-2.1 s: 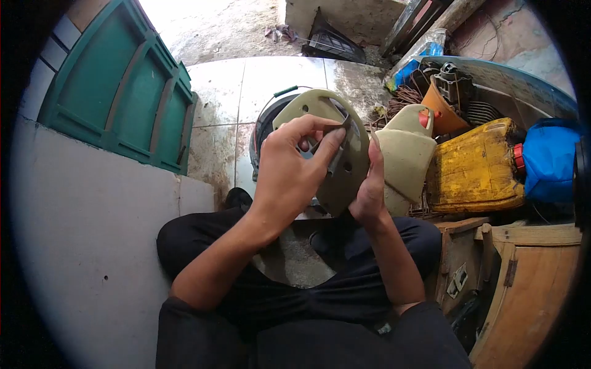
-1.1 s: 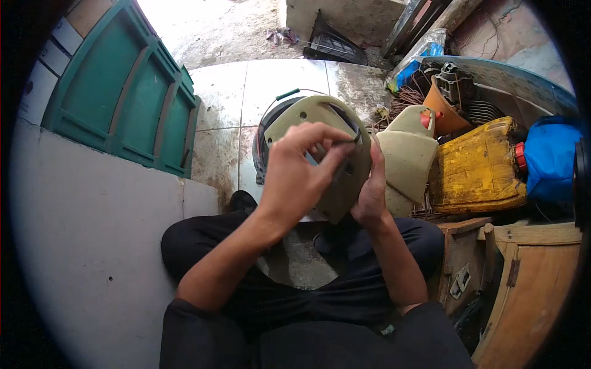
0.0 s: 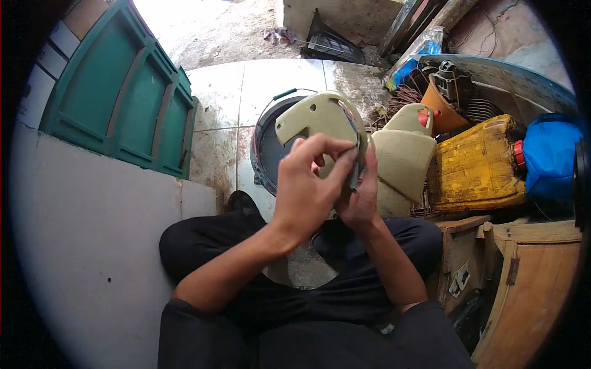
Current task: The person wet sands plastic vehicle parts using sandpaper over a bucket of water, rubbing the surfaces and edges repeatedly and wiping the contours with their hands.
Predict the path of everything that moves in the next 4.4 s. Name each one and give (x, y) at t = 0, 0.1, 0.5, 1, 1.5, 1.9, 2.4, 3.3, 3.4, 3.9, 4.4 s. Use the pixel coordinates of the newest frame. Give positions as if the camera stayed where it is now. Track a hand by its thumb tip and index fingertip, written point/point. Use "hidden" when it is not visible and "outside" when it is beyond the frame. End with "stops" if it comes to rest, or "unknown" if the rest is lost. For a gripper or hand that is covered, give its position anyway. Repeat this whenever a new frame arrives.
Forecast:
beige U-shaped plastic panel with slot: (331, 137) (332, 140) (333, 147) (333, 151) (339, 150) (331, 149) (334, 150) (321, 155) (321, 156) (325, 158) (328, 156)
small dark piece of sandpaper: (354, 168) (341, 156) (321, 124) (325, 119) (342, 128) (322, 111) (331, 122) (303, 117) (301, 118) (305, 125) (306, 125)
left hand: (347, 151)/(344, 144) (341, 143)/(339, 136) (319, 124)/(318, 114) (310, 131)/(324, 119) (314, 133)/(332, 118) (301, 121)/(317, 108) (315, 136)/(331, 122) (308, 121)/(305, 111) (306, 123)/(304, 120) (318, 128)/(316, 125) (318, 126)/(317, 118)
right hand: (373, 143)/(325, 132) (373, 141)/(326, 135) (374, 139)/(324, 136) (372, 142)/(327, 145) (382, 138)/(334, 139) (378, 138)/(328, 141) (380, 135)/(329, 138) (366, 145)/(304, 155) (364, 147)/(306, 155) (356, 146)/(308, 166) (364, 145)/(313, 163)

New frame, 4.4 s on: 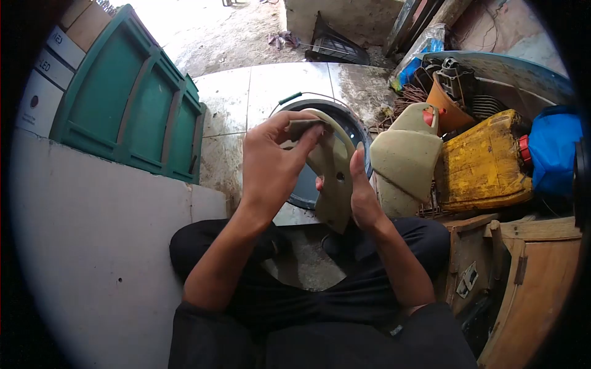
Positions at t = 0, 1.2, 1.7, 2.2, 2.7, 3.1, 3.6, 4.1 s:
small dark piece of sandpaper: (307, 129) (314, 137) (309, 130) (300, 128) (302, 131) (307, 133) (322, 145) (290, 114)
left hand: (319, 129)/(318, 121) (327, 139)/(327, 125) (326, 137)/(324, 123) (319, 132)/(314, 121) (317, 133)/(316, 121) (321, 137)/(322, 125) (329, 148)/(333, 137) (300, 121)/(298, 114)
right hand: (365, 146)/(317, 166) (370, 147)/(320, 169) (371, 147)/(319, 166) (365, 150)/(320, 175) (323, 187)/(321, 170) (323, 186)/(321, 168) (324, 185)/(322, 166) (332, 166)/(318, 157)

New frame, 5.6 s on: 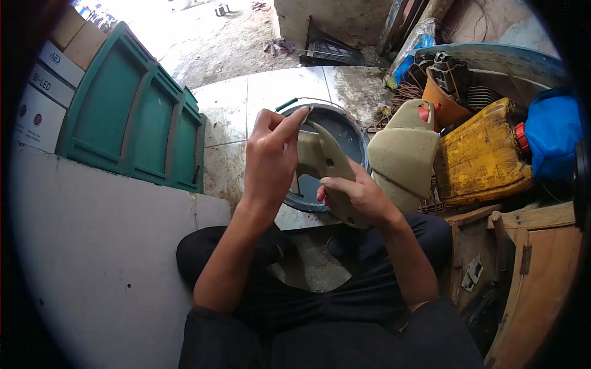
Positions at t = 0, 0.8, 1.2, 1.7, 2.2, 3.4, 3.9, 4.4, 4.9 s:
beige U-shaped plastic panel with slot: (323, 157) (331, 152) (335, 158) (331, 157) (331, 155) (322, 145) (321, 147) (328, 151) (331, 154)
small dark piece of sandpaper: (304, 114) (354, 169) (338, 146) (332, 144) (328, 137) (298, 108) (297, 110) (314, 115) (324, 120)
left hand: (299, 132)/(314, 113) (329, 164)/(350, 151) (321, 153)/(338, 135) (315, 149)/(337, 134) (317, 148)/(335, 131) (294, 122)/(298, 97) (302, 125)/(300, 98) (310, 125)/(312, 99) (318, 137)/(322, 112)
right hand: (323, 178)/(316, 165) (329, 176)/(323, 149) (328, 178)/(321, 151) (332, 180)/(324, 153) (333, 179)/(324, 153) (327, 178)/(321, 155) (323, 181)/(316, 150) (343, 160)/(315, 156) (369, 147)/(313, 165)

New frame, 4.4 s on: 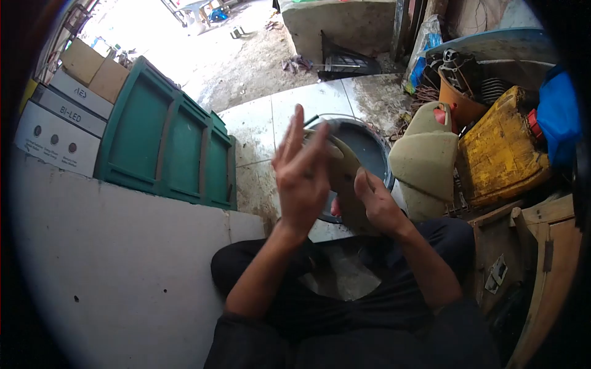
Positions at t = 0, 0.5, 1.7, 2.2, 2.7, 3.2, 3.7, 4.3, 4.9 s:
beige U-shaped plastic panel with slot: (341, 166) (344, 168) (333, 165) (329, 170) (335, 167) (341, 169) (342, 172) (338, 161) (328, 166)
small dark piece of sandpaper: (324, 135) (334, 138) (294, 125) (293, 124) (304, 124) (330, 136) (352, 155) (281, 120) (306, 137)
left hand: (321, 144)/(320, 120) (330, 154)/(332, 131) (293, 133)/(291, 119) (297, 137)/(294, 120) (306, 140)/(300, 116) (328, 149)/(330, 124) (342, 166)/(352, 157) (289, 133)/(291, 116) (307, 144)/(310, 129)
right hand: (354, 173)/(331, 171) (377, 159)/(330, 179) (379, 160)/(330, 175) (371, 165)/(326, 182) (374, 161)/(329, 177) (376, 158)/(330, 177) (383, 152)/(330, 180) (374, 150)/(341, 161) (342, 174)/(327, 164)

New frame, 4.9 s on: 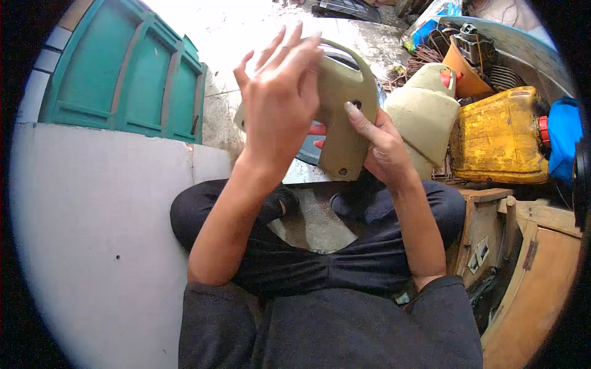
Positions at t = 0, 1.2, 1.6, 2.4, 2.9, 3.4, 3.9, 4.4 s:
beige U-shaped plastic panel with slot: (332, 95) (352, 73) (363, 66) (360, 67) (363, 66) (358, 67) (356, 70) (352, 73)
small dark piece of sandpaper: (314, 51) (336, 84) (344, 80) (338, 77) (340, 81) (335, 77) stops
left hand: (315, 59)/(321, 42) (336, 77)/(350, 77) (351, 81)/(362, 82) (342, 77)/(350, 72) (344, 87)/(350, 78) (340, 83)/(347, 74) (340, 80)/(349, 75) (345, 87)/(352, 75)
right hand: (352, 107)/(329, 92) (355, 101)/(357, 70) (365, 103)/(365, 62) (365, 118)/(359, 64) (369, 115)/(361, 63) (366, 119)/(356, 66) (362, 117)/(359, 66) (358, 110)/(353, 73)

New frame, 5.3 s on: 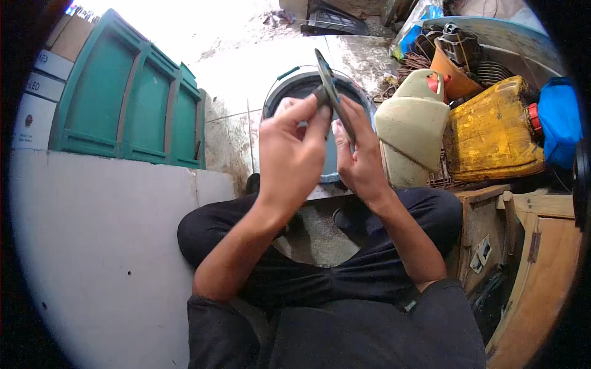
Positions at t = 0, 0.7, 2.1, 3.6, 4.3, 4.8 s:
beige U-shaped plastic panel with slot: (333, 95) (331, 102) (326, 104) (343, 122) (350, 108) (340, 102)
small dark piece of sandpaper: (320, 98) (313, 84) (328, 105) (323, 95) (324, 85) (283, 82)
left hand: (329, 115)/(335, 105) (319, 101)/(331, 101) (325, 121)/(327, 91) (342, 117)/(339, 83) (329, 108)/(318, 72) (273, 78)/(270, 66)
right hand: (344, 127)/(337, 95) (332, 135)/(325, 103) (325, 139)/(325, 105) (409, 91)/(327, 96) (391, 92)/(344, 107) (370, 101)/(349, 100)

